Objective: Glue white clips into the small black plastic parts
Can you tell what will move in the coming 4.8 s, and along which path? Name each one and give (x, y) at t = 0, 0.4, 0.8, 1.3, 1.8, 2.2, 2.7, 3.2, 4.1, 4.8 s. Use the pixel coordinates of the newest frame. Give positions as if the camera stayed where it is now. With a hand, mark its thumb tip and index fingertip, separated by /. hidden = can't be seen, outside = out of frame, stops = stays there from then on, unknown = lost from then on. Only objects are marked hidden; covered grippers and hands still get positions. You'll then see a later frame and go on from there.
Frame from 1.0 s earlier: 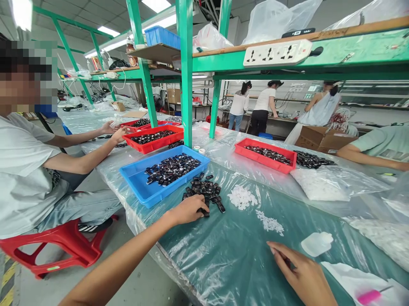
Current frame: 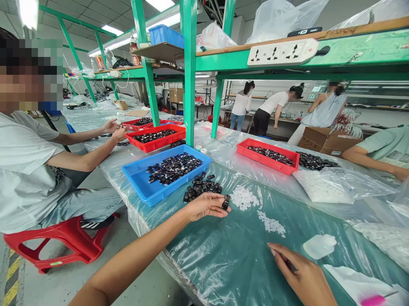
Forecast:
small black plastic part: (226, 202) (213, 193) hidden hidden hidden hidden hidden hidden hidden hidden
small black plastic part: hidden hidden (195, 203) (207, 203) (212, 199) (204, 192) hidden hidden hidden hidden
small black plastic part: hidden hidden hidden (195, 213) (195, 213) (195, 213) (195, 212) (236, 214) (212, 190) hidden
left hand: (225, 201)/(228, 200) (218, 195)/(218, 193) (196, 205)/(205, 204) (210, 199)/(212, 203) (211, 193)/(213, 200) (209, 194)/(209, 194) (198, 218)/(204, 213) (236, 211)/(242, 212) (217, 194)/(214, 189) (200, 196)/(202, 193)

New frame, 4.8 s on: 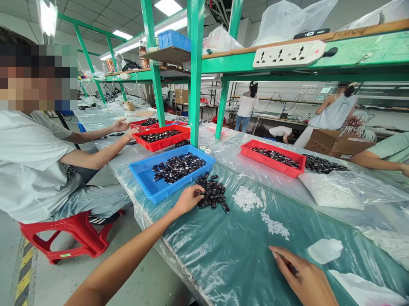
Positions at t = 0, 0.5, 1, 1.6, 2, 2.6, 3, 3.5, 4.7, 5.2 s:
small black plastic part: (199, 193) (222, 192) (226, 196) (239, 214) (242, 213) (258, 236) (279, 234) (275, 231) (265, 232) (267, 234)
translucent glue bottle: (325, 251) (325, 251) (325, 251) (325, 251) (325, 251) (325, 251) (325, 251) (325, 251) (325, 247) (326, 239)
left hand: (204, 195)/(205, 192) (227, 198)/(223, 189) (232, 202)/(229, 195) (240, 217)/(242, 213) (246, 217)/(243, 214) (262, 245)/(268, 237) (275, 236)/(293, 232) (282, 239)/(287, 231) (275, 244)/(271, 238) (279, 246)/(279, 247)
right hand: (277, 257)/(269, 251) (277, 258)/(270, 251) (277, 258)/(269, 250) (275, 258)/(267, 250) (276, 258)/(269, 251) (278, 255)/(274, 239) (287, 248)/(289, 234) (287, 245)/(282, 234) (325, 253)/(330, 245) (321, 242)/(315, 236)

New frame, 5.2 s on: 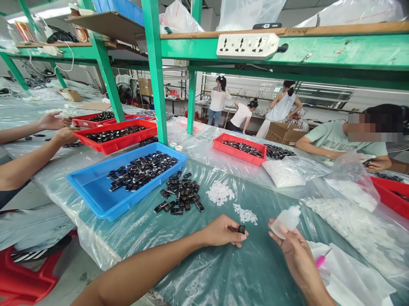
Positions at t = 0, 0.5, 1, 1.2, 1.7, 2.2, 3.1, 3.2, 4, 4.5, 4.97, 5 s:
translucent glue bottle: (286, 222) (277, 229) (270, 234) (269, 235) (269, 236) (270, 237) (271, 237) (270, 237) (274, 235) (271, 238) stops
left hand: (250, 240)/(250, 239) (250, 244)/(247, 233) (249, 241)/(245, 231) (248, 241)/(245, 231) (247, 239)/(244, 229) (246, 236)/(245, 229) (245, 234)/(249, 227) (245, 235)/(249, 227) (248, 238)/(248, 228) stops
right hand: (282, 225)/(277, 220) (285, 229)/(280, 235) (274, 230)/(270, 239) (272, 233)/(267, 229) (270, 235)/(269, 228) (268, 238)/(271, 231) (270, 237)/(272, 231) (271, 236)/(271, 230) (277, 234)/(274, 228) (269, 239)/(272, 231) stops

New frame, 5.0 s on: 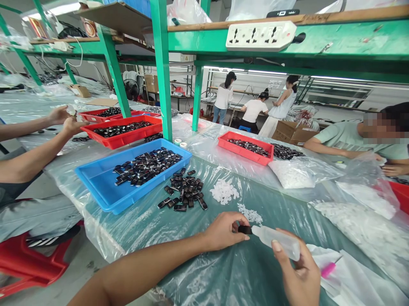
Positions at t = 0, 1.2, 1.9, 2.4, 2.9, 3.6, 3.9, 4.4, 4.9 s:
small black plastic part: (243, 229) (244, 229) (243, 229) (244, 229) (246, 231) (247, 235) stops
translucent glue bottle: (279, 241) (279, 244) (286, 241) (289, 228) (289, 230) stops
pink-handled needle tool: (328, 269) (328, 269) (328, 269) (328, 269) (332, 256) (337, 242) (349, 253) (302, 258) (294, 258)
left hand: (252, 240)/(250, 230) (253, 241)/(249, 229) (252, 239)/(251, 232) (254, 242)/(253, 233) (252, 241)/(254, 235) (253, 244)/(257, 242) stops
right hand: (274, 242)/(278, 234) (274, 244)/(279, 236) (289, 238)/(283, 233) (290, 232)/(286, 224) unknown

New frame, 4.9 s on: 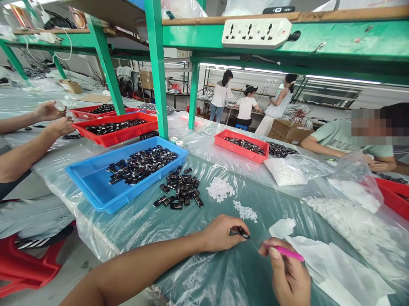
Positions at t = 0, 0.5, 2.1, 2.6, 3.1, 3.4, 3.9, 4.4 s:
small black plastic part: (242, 232) (242, 230) (242, 230) (242, 232) (243, 239) (247, 250) (246, 248) (243, 236)
pink-handled needle tool: (286, 252) (286, 272) (293, 273) (344, 241) (327, 255) (318, 264) stops
small white clip: hidden hidden hidden hidden hidden hidden (229, 191) (239, 190)
left hand: (245, 238)/(252, 237) (247, 236)/(252, 234) (246, 235)/(253, 234) (247, 241)/(251, 236) (247, 248)/(253, 243) (247, 256)/(255, 253) (248, 256)/(255, 251) (250, 249)/(253, 241)
right hand: (273, 254)/(266, 246) (271, 262)/(262, 254) (277, 263)/(268, 253) (331, 235)/(331, 233) unknown

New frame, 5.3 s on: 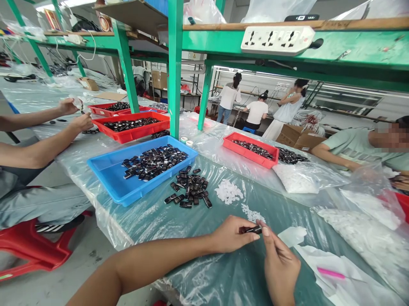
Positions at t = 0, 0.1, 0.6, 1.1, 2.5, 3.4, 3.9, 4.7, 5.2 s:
small black plastic part: (252, 229) (251, 227) (246, 221) (242, 210) (250, 222) (248, 225) stops
small white clip: (259, 224) (258, 223) (251, 220) (245, 208) hidden hidden hidden hidden hidden
left hand: (262, 238)/(259, 243) (262, 236)/(258, 243) (258, 225)/(255, 233) (253, 214)/(250, 219) (257, 222)/(256, 228) (259, 228)/(260, 234) (258, 227)/(261, 230) (260, 230)/(263, 235) (258, 229)/(264, 230)
right hand: (264, 233)/(261, 225) (263, 234)/(261, 223) (263, 232)/(257, 218) (251, 229)/(246, 221) (259, 228)/(255, 225) (264, 229)/(258, 225) (262, 231)/(261, 224) (265, 237)/(263, 229) (263, 237)/(261, 228)

